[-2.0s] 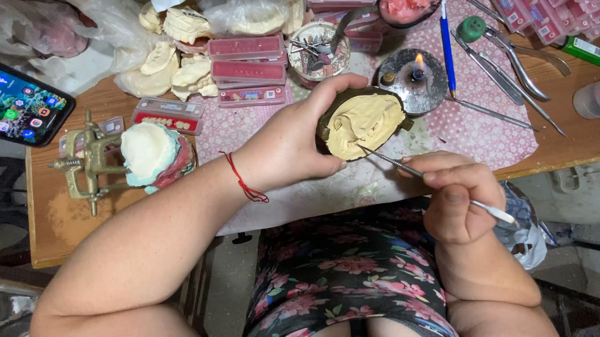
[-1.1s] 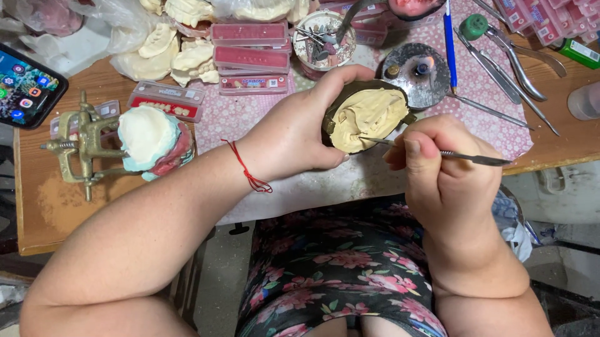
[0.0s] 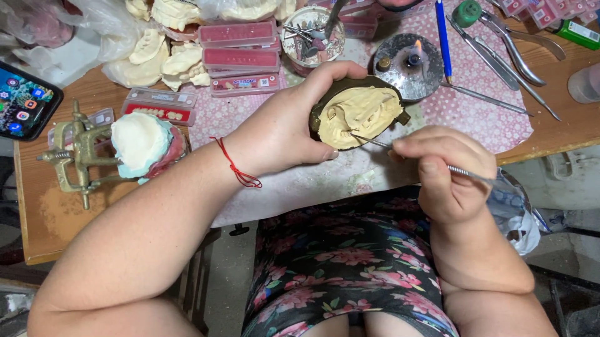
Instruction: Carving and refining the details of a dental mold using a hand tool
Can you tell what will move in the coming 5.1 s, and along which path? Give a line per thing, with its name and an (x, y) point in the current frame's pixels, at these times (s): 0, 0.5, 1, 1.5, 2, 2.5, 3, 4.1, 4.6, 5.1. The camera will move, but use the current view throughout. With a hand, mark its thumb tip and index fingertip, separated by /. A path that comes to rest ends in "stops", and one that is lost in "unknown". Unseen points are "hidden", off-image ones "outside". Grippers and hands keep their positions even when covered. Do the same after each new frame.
double-ended metal carving tool: (434, 163) (438, 150) (437, 150) (436, 149) (439, 149) (441, 138) (406, 189) (413, 185) (425, 180) (406, 188)
right hand: (428, 159)/(400, 149) (444, 145)/(428, 142) (443, 147)/(429, 143) (446, 149)/(431, 144) (440, 143)/(423, 141) (437, 126)/(420, 135) (413, 200)/(395, 185) (421, 192)/(399, 182) (433, 183)/(410, 171) (411, 194)/(393, 182)

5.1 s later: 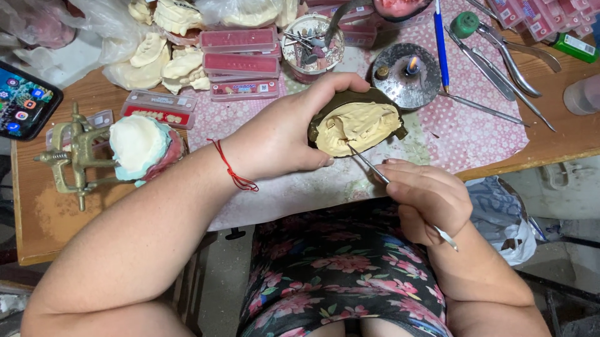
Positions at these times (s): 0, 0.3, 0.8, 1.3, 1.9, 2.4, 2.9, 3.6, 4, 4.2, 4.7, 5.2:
double-ended metal carving tool: (403, 196) (398, 197) (410, 201) (440, 174) (539, 121) (504, 89) stops
left hand: (326, 158)/(363, 88) (323, 158)/(362, 89) (323, 158)/(363, 89) (319, 156)/(357, 83) (330, 164)/(347, 83) (335, 166)/(362, 76) (331, 160)/(361, 78) (329, 157)/(367, 80) stops
right hand: (408, 201)/(390, 189) (399, 213)/(385, 194) (419, 211)/(397, 196) (443, 170)/(421, 165) (566, 109)/(521, 111) (543, 77)/(501, 80) (525, 76)/(501, 80) (543, 75)/(505, 81) (532, 77)/(504, 80) (532, 78)/(505, 81) (536, 80)/(504, 81) (532, 77)/(503, 80)

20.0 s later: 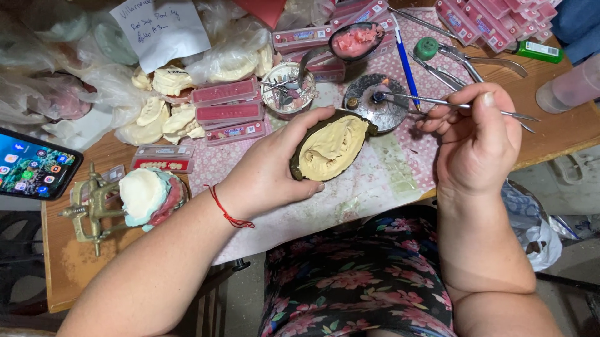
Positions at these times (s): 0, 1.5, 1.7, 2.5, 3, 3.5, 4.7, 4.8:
double-ended metal carving tool: (461, 106) (416, 189) (411, 189) (403, 194) (389, 176) (397, 175) (405, 154) (397, 177)
right hand: (484, 93)/(459, 99) (435, 193)/(413, 188) (427, 191)/(407, 186) (402, 183)/(392, 190) (368, 167)/(368, 175) (371, 166)/(362, 181) (389, 142)/(371, 152) (393, 170)/(368, 170)

